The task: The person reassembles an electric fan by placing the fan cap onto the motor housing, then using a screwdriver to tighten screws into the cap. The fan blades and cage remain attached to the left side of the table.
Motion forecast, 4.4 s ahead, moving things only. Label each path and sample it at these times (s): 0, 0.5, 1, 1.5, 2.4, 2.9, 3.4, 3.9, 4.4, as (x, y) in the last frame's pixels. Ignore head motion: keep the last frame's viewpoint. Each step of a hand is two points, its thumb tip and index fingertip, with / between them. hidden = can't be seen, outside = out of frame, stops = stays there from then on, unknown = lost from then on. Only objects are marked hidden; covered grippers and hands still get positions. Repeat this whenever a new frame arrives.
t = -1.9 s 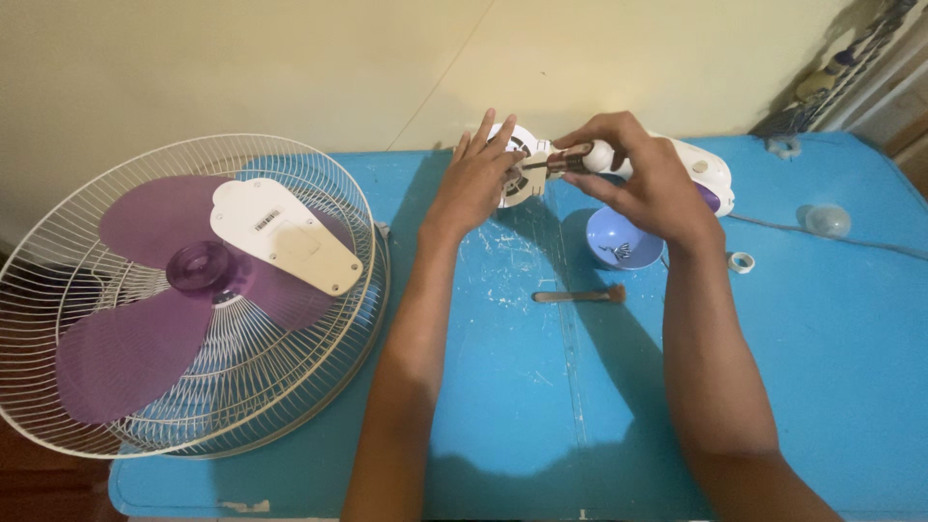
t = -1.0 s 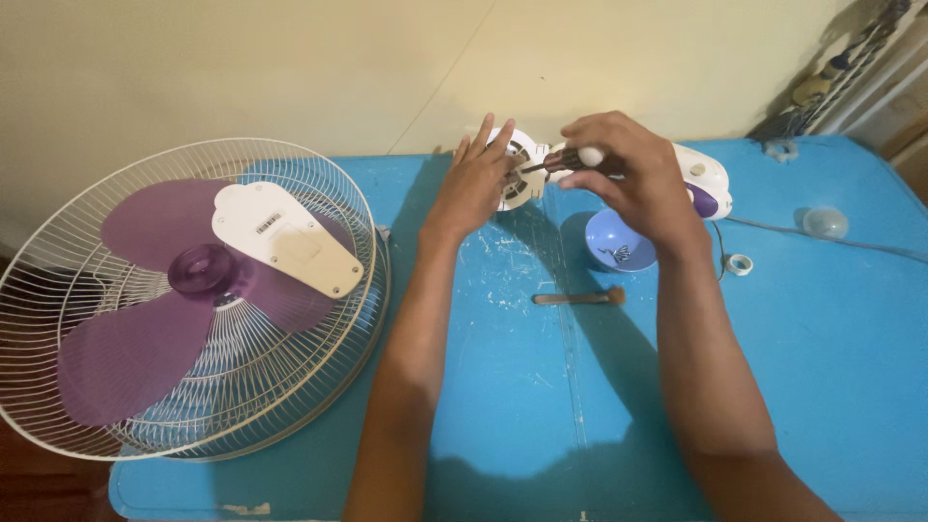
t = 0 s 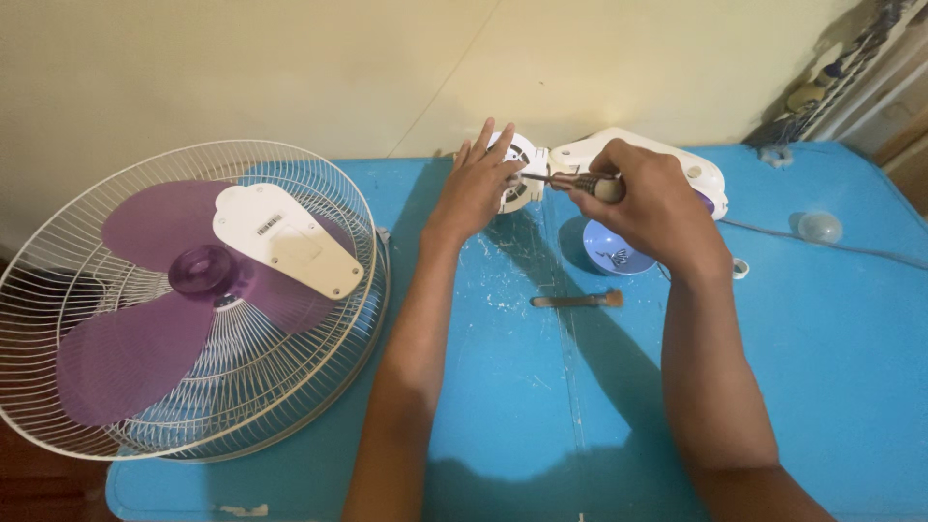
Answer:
screwdriver with white-capped handle: (577, 181) (570, 184) (591, 159) (586, 139) (587, 138) (591, 137) (588, 139) (590, 136) (600, 141)
left hand: (516, 185)/(524, 167) (509, 181)/(511, 187) (527, 181)/(529, 177) (525, 171)/(532, 165) stops
right hand: (574, 193)/(592, 170) (565, 213)/(587, 185) (579, 155)/(618, 130) (585, 134)/(621, 91) (611, 126)/(631, 96) (623, 119)/(640, 101) (629, 127)/(626, 94) (630, 131)/(640, 99) (627, 125)/(654, 107)

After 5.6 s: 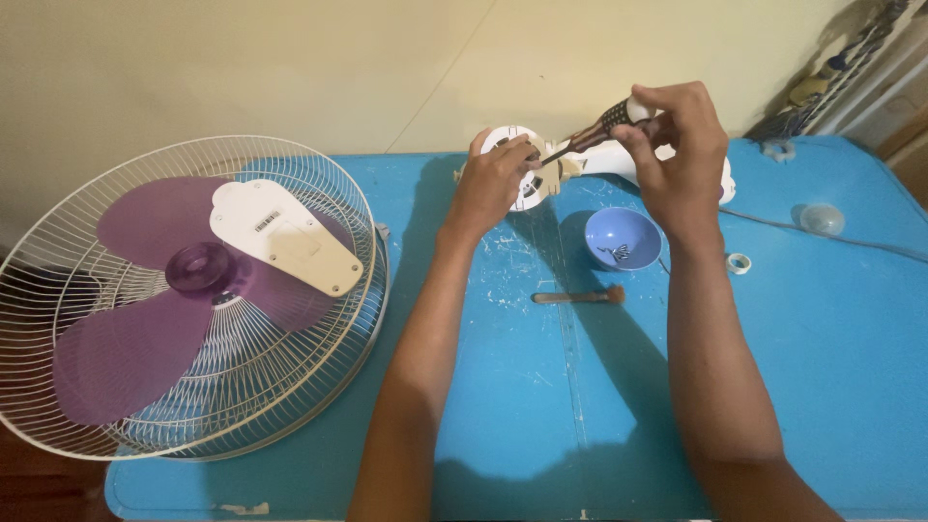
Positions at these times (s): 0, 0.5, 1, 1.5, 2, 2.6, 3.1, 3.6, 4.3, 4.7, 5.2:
right hand: (615, 127)/(635, 92) (625, 117)/(663, 101) (618, 129)/(636, 82) (592, 127)/(625, 84) (596, 134)/(619, 87) (595, 118)/(632, 87) (603, 129)/(617, 92) (601, 125)/(628, 90) (599, 133)/(607, 84) (598, 130)/(615, 86) (593, 122)/(625, 88)

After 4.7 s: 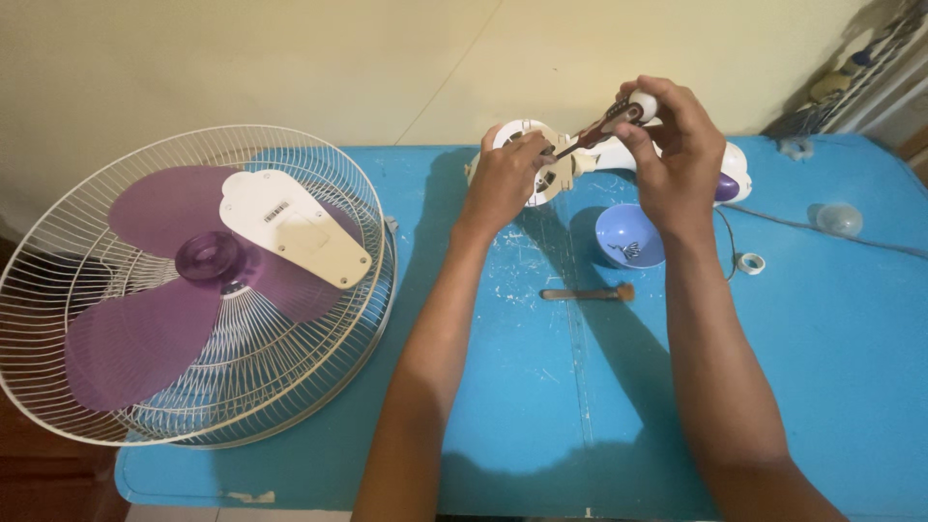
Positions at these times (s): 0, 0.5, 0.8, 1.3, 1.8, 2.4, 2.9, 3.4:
screwdriver with white-capped handle: (603, 129) (604, 125) (605, 126) (600, 125) (606, 126) (602, 125) (616, 123) (621, 293)
white fan body with motor housing and cap: (597, 157) (597, 156) (597, 155) (597, 155) (598, 157) (598, 154) (601, 152) (601, 182)
left hand: (543, 156)/(546, 153) (544, 152)/(544, 156) (541, 155)/(546, 153) (547, 153)/(549, 151) (546, 155)/(548, 153) (538, 154)/(545, 150) (543, 158)/(549, 153) (546, 228)/(553, 222)
right hand: (616, 124)/(636, 79) (612, 116)/(646, 81) (612, 116)/(651, 87) (623, 120)/(636, 82) (628, 120)/(650, 96) (615, 117)/(650, 85) (639, 112)/(673, 76) (644, 300)/(662, 278)

